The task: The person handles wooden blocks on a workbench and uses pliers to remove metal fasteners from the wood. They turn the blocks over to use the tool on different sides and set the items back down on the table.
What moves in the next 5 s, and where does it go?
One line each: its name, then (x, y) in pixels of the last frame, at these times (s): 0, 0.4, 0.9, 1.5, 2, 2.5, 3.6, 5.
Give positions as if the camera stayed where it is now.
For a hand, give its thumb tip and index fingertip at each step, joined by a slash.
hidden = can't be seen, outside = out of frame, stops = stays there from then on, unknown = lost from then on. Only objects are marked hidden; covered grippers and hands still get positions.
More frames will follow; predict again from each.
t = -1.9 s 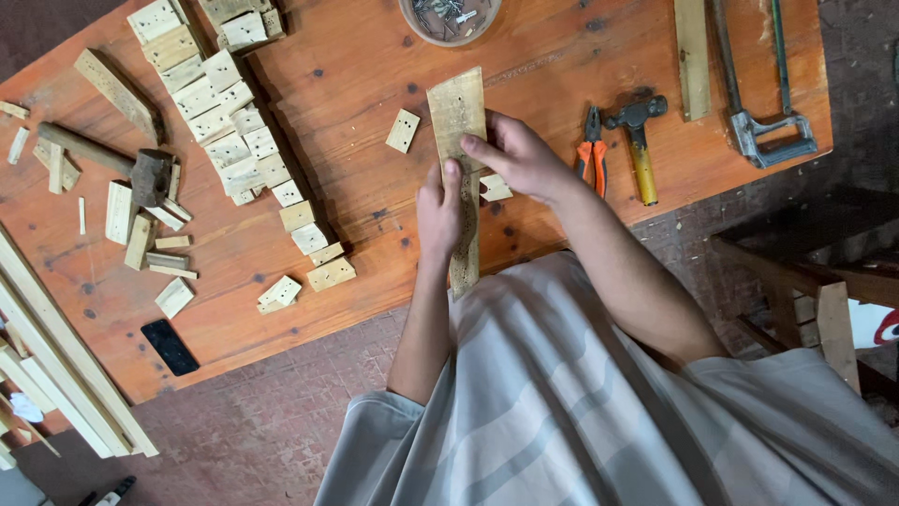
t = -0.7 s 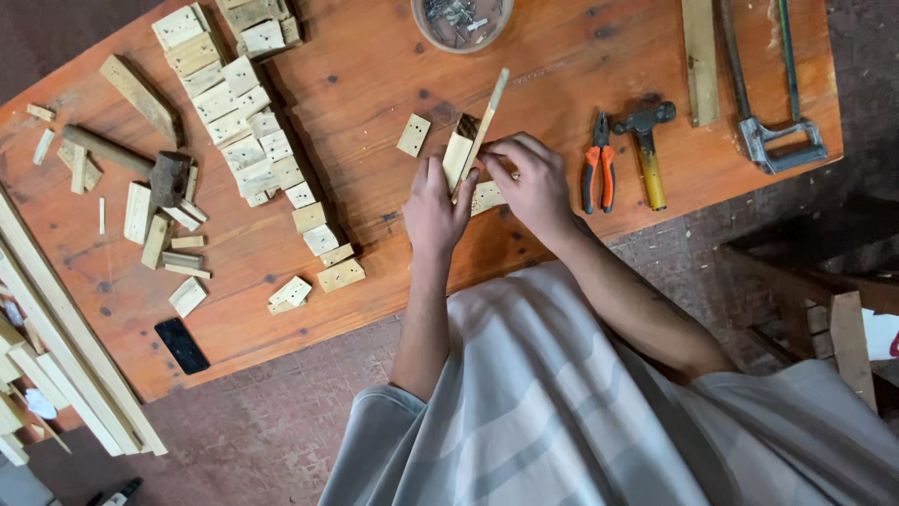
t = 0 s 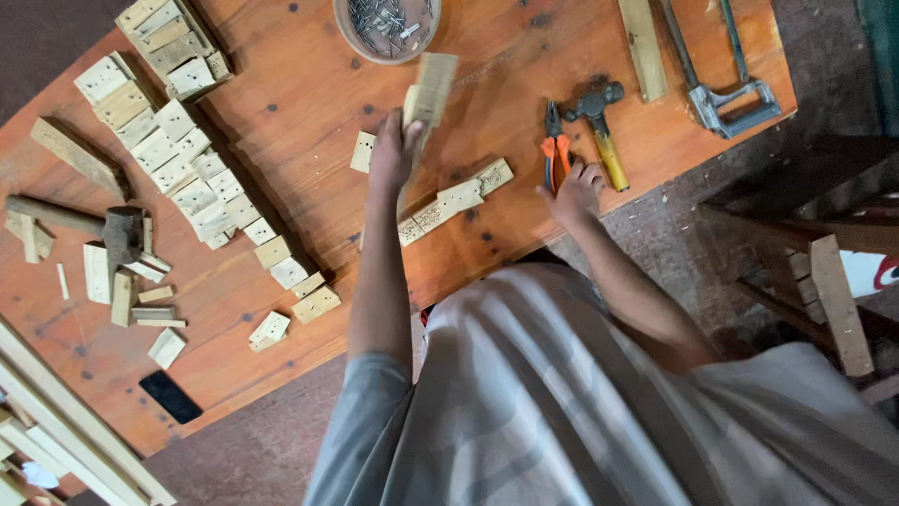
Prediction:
orange-handled pliers: (556, 145) (554, 146) (495, 126) (483, 116) (473, 115) (500, 125) (478, 126) (481, 133)
speckled wooden slat with pointed end: (426, 110) (426, 151) (416, 149) (410, 154) (410, 154) (410, 154) (428, 145) (429, 152)
small tan wooden block: (433, 82) (481, 108) (477, 100) stops
left hand: (418, 125)/(404, 118) (459, 126)/(446, 114) (451, 139)/(441, 128) (491, 120)/(510, 124) (485, 121)/(496, 118) (519, 139)/(532, 147) (454, 155)/(441, 138) (462, 137)/(433, 127)
right hand: (537, 182)/(579, 156) (552, 179)/(573, 161) (498, 145)/(519, 102) (491, 105)/(500, 95) (488, 102)/(487, 101) (519, 120)/(518, 112) (494, 157)/(497, 111) (479, 159)/(509, 127)

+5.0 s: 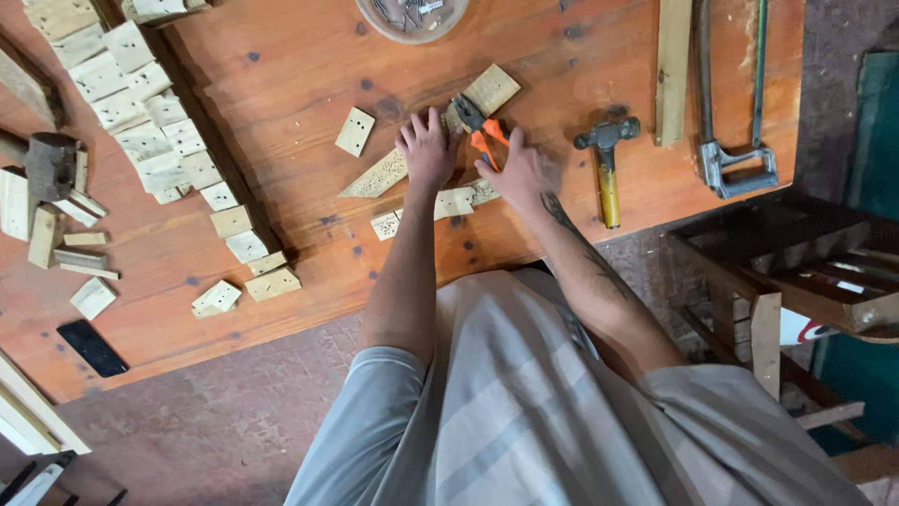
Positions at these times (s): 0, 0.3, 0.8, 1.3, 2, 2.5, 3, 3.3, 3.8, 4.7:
left hand: (462, 128)/(432, 108) (461, 127)/(434, 108) (462, 126)/(434, 107) (461, 111)/(431, 103) (460, 108)/(432, 98) (449, 107)/(433, 105) (451, 115)/(441, 112) (452, 115)/(435, 111) (452, 113)/(437, 113) (444, 112)/(427, 102)
right hand: (477, 160)/(516, 131) (471, 162)/(510, 122) (498, 141)/(517, 131) (489, 142)/(514, 127) (480, 172)/(512, 132) (492, 168)/(508, 126) (487, 162)/(510, 130) (489, 166)/(508, 130) (491, 165)/(510, 132) (492, 159)/(506, 128)

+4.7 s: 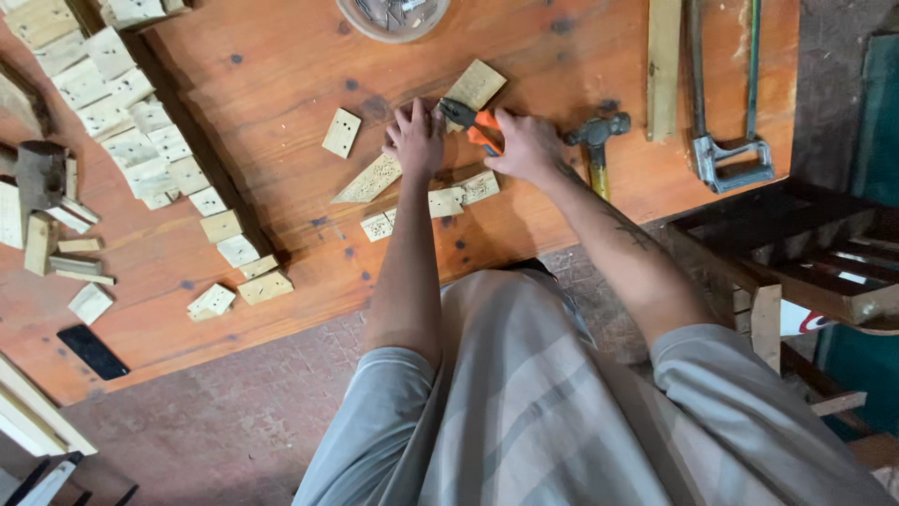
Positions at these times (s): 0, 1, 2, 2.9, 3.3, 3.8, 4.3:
left hand: (435, 112)/(418, 102) (440, 113)/(421, 102) (464, 126)/(429, 110) (463, 124)/(425, 103) (463, 128)/(428, 104) (467, 136)/(438, 101) (472, 138)/(432, 113)
right hand: (484, 159)/(497, 128) (474, 163)/(499, 137) (489, 162)/(503, 134) (483, 165)/(500, 139) (488, 160)/(505, 132) (506, 148)/(514, 114) (496, 156)/(508, 109)

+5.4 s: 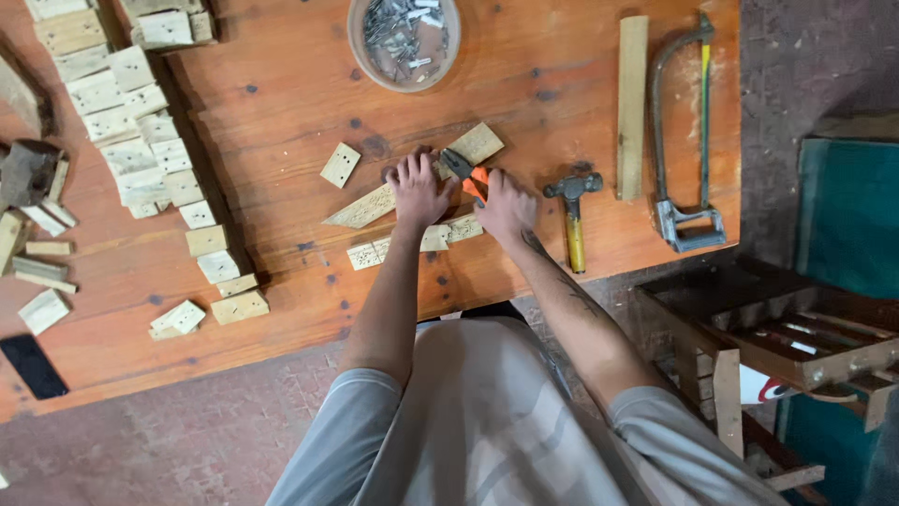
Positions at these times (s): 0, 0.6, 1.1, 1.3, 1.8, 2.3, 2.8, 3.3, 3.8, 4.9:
orange-handled pliers: (471, 179) (472, 177) (469, 174) (471, 174) (470, 173) (471, 173) (474, 171) (473, 179) (486, 180) (468, 120)
small tan wooden block: (472, 148) (472, 148) (472, 148) (472, 148) (472, 148) (472, 148) (472, 148) (472, 148) (463, 147) (374, 193)
left hand: (458, 180)/(434, 162) (458, 176)/(431, 153) (457, 184)/(426, 155) (459, 182)/(432, 160) (461, 177)/(433, 160) (456, 179)/(424, 151) (458, 179)/(427, 157) (452, 168)/(431, 145) (437, 179)/(429, 136) (384, 199)/(372, 186)
right hand: (478, 205)/(494, 180) (477, 201)/(497, 177) (471, 208)/(490, 179) (473, 206)/(493, 171) (478, 198)/(493, 170) (466, 203)/(485, 181) (476, 199)/(495, 179) (472, 203)/(488, 179) (486, 210)/(493, 190) (471, 124)/(468, 124)

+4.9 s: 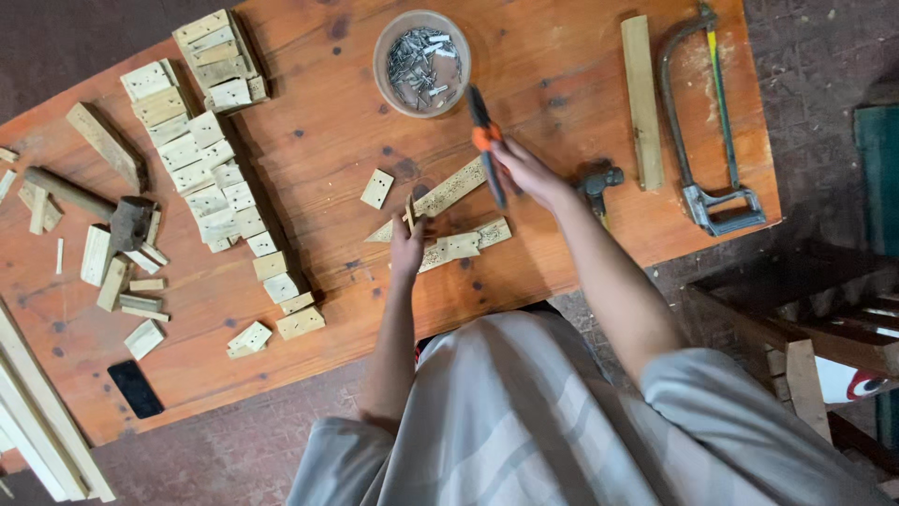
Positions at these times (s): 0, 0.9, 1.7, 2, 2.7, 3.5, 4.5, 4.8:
orange-handled pliers: (486, 139) (547, 194) (558, 219) (557, 221) (557, 221) (557, 221) (540, 256) (497, 261)
small tan wooden block: (410, 215) (435, 227) (382, 178) (350, 193) (231, 343) (236, 317) stops
small pale wooden block with two holes: (377, 188) (377, 188) (378, 186) (351, 200) (251, 340) hidden (224, 322) (224, 322)
left hand: (419, 219)/(408, 209) (446, 238)/(428, 221) (397, 186)/(366, 169) (371, 207)/(336, 187) (245, 356)/(227, 335) (247, 325)/(221, 298) (485, 264)/(467, 225) (466, 262)/(444, 251)
right hand: (489, 143)/(488, 143) (528, 207)/(554, 201) (547, 253)/(581, 221) (546, 254)/(575, 224) (546, 256)/(579, 239) (527, 264)/(551, 239) (530, 276)/(542, 256) (498, 276)/(508, 267)

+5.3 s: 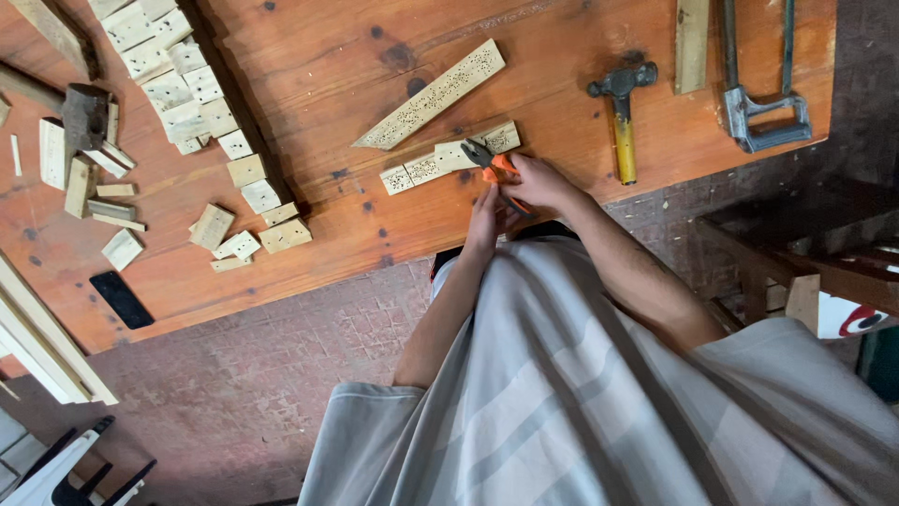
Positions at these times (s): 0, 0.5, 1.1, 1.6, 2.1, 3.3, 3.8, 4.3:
left hand: (498, 182)/(504, 183) (494, 183)/(503, 190) (493, 186)/(499, 188) (458, 175)/(427, 147) (460, 170)/(440, 136) stops
right hand: (495, 190)/(510, 175) (490, 192)/(510, 177) (501, 201)/(510, 166) (505, 199)/(516, 151) (507, 195)/(516, 144) (495, 199)/(509, 161) (485, 192)/(513, 158) (509, 203)/(522, 168)

